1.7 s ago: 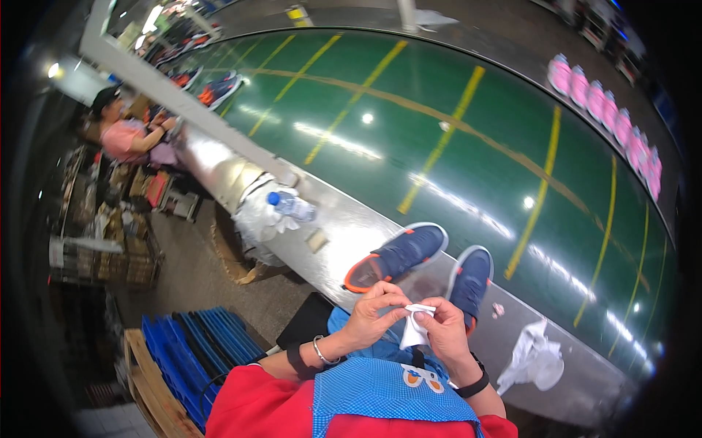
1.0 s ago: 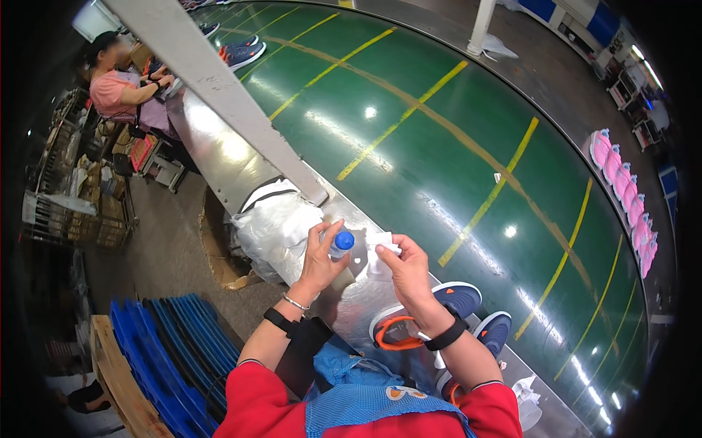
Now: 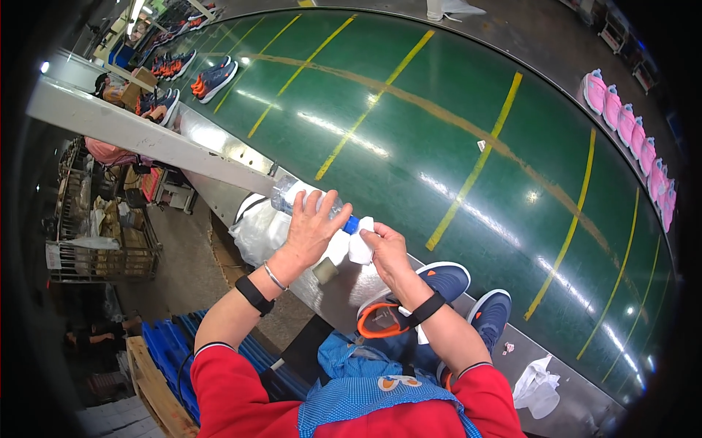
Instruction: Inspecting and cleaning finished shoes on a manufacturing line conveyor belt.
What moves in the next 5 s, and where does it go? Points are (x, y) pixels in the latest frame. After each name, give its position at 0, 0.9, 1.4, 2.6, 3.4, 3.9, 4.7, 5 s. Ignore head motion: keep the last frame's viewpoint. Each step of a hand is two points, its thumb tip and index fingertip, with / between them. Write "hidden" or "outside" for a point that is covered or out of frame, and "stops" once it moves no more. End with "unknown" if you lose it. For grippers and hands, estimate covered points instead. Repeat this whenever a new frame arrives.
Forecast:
small white wiping cloth: (361, 241) (354, 246) (363, 268) (361, 254) (455, 262) (465, 283) (465, 289) (482, 293)
clear plastic bottle with blue cap: (309, 206) (311, 226) (313, 283) (313, 268) (309, 229) (309, 241) (302, 228) (302, 228)
navy and orange left-foot sneaker: (415, 298) (415, 298) (415, 298) (415, 298) (415, 298) (415, 298) (408, 295) (390, 319)
left hand: (328, 224)/(348, 206) (318, 250)/(328, 222) (332, 268)/(334, 270) (320, 275)/(324, 261) (315, 244)/(300, 211) (313, 255)/(297, 229) (371, 316)/(366, 293) (337, 310)/(352, 284)
right hand: (361, 230)/(360, 224) (350, 235)/(350, 229) (355, 258)/(354, 249) (357, 249)/(352, 241) (459, 252)/(458, 242) (471, 273)/(470, 263) (470, 280)/(471, 268) (484, 283)/(487, 269)

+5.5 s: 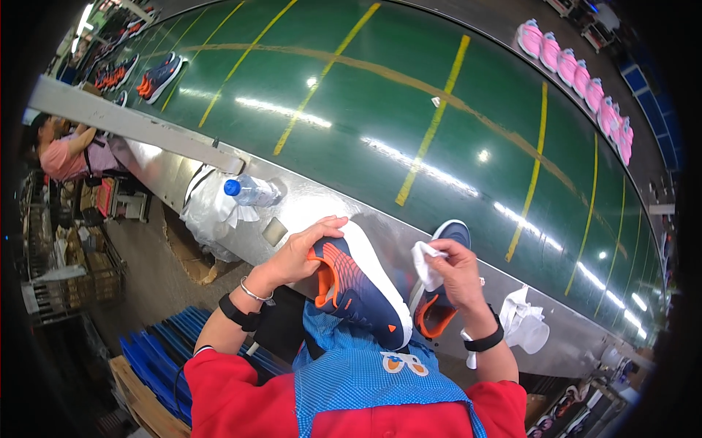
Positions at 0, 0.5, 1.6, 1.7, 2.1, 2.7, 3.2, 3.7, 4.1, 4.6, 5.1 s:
small white wiping cloth: (426, 264) (385, 256) (377, 260) (377, 255) (378, 235) (382, 262) (421, 255) (406, 252) (375, 261) (386, 293) (472, 300)
navy and orange left-foot sneaker: (360, 283) (381, 290) (376, 292) (376, 292) (380, 285) (374, 285) (374, 282) (373, 280) (371, 282) (363, 283) (368, 251)
left hand: (324, 258)/(341, 235) (342, 255)/(365, 238) (342, 266)/(364, 237) (343, 267)/(365, 235) (357, 259)/(371, 192) (345, 259)/(372, 227) (335, 254)/(369, 234) (334, 253)/(356, 240) (333, 251)/(349, 234) (315, 251)/(332, 236) (303, 280)/(313, 257)
right hand: (427, 258)/(425, 248) (394, 261)/(385, 250) (387, 265)/(378, 259) (387, 262)/(378, 255) (396, 247)/(381, 234) (396, 272)/(383, 261) (422, 249)/(418, 236) (413, 252)/(406, 242) (386, 264)/(376, 256) (394, 296)/(385, 290) (478, 300)/(480, 284)

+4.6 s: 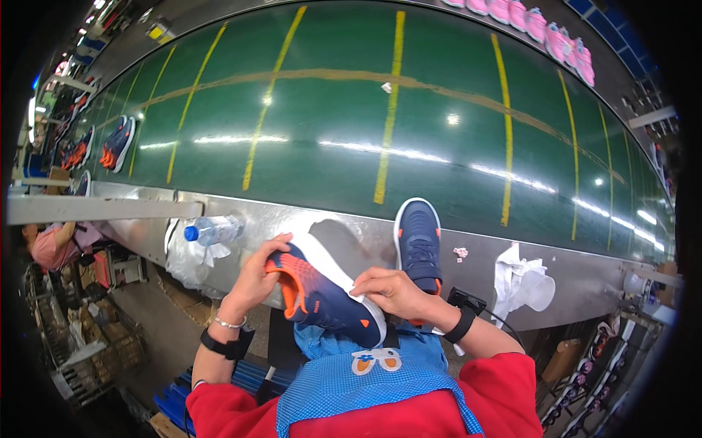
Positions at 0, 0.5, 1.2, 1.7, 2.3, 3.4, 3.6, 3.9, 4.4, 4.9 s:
small white wiping cloth: (356, 295) (453, 276) (497, 259) stops
navy and orange left-foot sneaker: (327, 291) (334, 254) (344, 250) (345, 252) (358, 255) (358, 247) (356, 244) (355, 244) (345, 238) (342, 243)
left hand: (281, 271)/(289, 253) (285, 299)/(290, 275) (322, 301)/(317, 286) (324, 287)/(306, 265) (339, 277)/(348, 270) (342, 269)/(346, 252) (336, 269)/(342, 254) (326, 269)/(332, 256) (321, 268)/(323, 245) (324, 276)/(335, 255)
right hand: (367, 295)/(356, 292) (462, 275)/(461, 257) (495, 273)/(503, 263) (443, 295)/(460, 270) (426, 284)/(418, 270) (423, 271)/(416, 258) (426, 270)/(419, 256) (424, 277)/(428, 253) (424, 279)/(432, 252) (408, 291)/(413, 267)

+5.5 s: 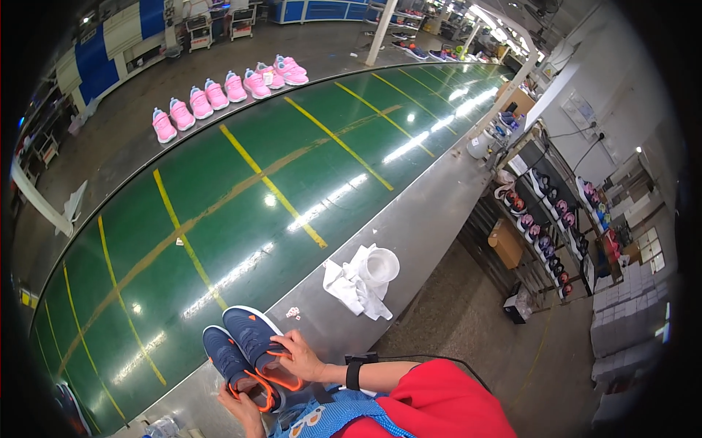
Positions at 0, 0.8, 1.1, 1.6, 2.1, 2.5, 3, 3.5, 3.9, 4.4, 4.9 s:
small white wiping cloth: (337, 279) (337, 279) (337, 279) (335, 278) (333, 292) (291, 307) (247, 313) (244, 328) (255, 337) (304, 362) (333, 282)
navy and orange right-foot sneaker: (262, 345) (266, 344) (267, 365) (276, 369) (277, 365) (278, 366) (276, 369) (265, 377) (268, 376) (266, 368) (281, 352)
left hand: (240, 398)/(222, 382) (261, 352)/(243, 348) (242, 363)/(240, 354) (261, 374)/(252, 361) (267, 371)/(257, 357) (273, 377)/(255, 358) (278, 379)/(257, 361) (268, 384)/(249, 367) (264, 384)/(248, 367) (254, 373)/(242, 362) (273, 351)/(252, 348)
right hand: (284, 356)/(273, 338) (284, 379)/(273, 357) (337, 306)/(337, 297) (339, 291)/(340, 286) (341, 292)/(344, 288) (292, 304)/(290, 298) (257, 309)/(254, 305) (255, 324)/(252, 321) (269, 336)/(263, 332) (307, 353)/(303, 350) (342, 294)/(339, 278)

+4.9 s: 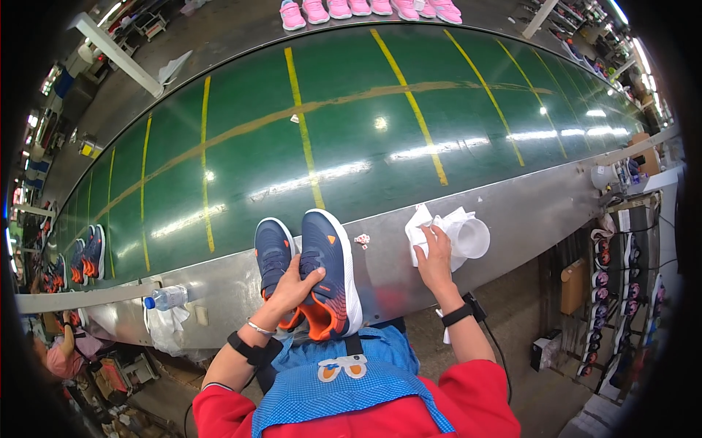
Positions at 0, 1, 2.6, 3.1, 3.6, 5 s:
navy and orange left-foot sneaker: (276, 265) (281, 267) (538, 192) hidden hidden hidden
navy and orange right-foot sneaker: (329, 274) (329, 269) (566, 184) hidden hidden hidden
navy and orange left-foot sneaker: (89, 252) (89, 252) (89, 252) (89, 252) (89, 252) (87, 297)
navy and orange right-foot sneaker: (98, 252) (98, 252) (98, 252) (98, 252) (98, 252) (95, 284)
left hand: (322, 269)/(303, 257) (279, 307)/(272, 291) (295, 266)/(292, 253) (268, 341)/(269, 338) (231, 389)/(234, 388) (108, 299)/(107, 300)
right hand: (419, 246)/(424, 228) (301, 325)/(298, 304) (550, 221)/(552, 218) (459, 147)/(457, 130) (184, 254)/(171, 240) (75, 304)/(69, 277)

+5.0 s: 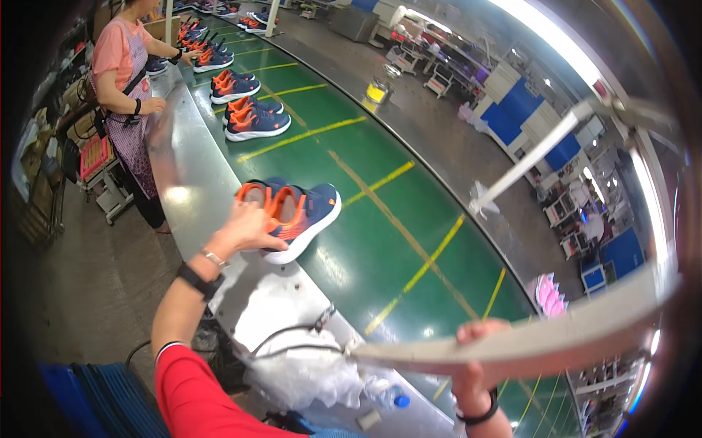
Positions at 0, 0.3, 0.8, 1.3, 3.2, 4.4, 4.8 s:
navy and orange left-foot sneaker: (267, 198) (219, 391) outside (452, 437) (446, 427) (453, 425) (453, 426)
navy and orange right-foot sneaker: (302, 222) (272, 401) outside outside (454, 435) stops
left hand: (282, 252)/(264, 235) (233, 415)/(198, 393) outside outside (419, 427)/(420, 430) (427, 425)/(428, 428) (428, 425)/(430, 427)
right hand: (466, 367)/(483, 327) (456, 389)/(490, 359) outside outside outside/(441, 437) stops

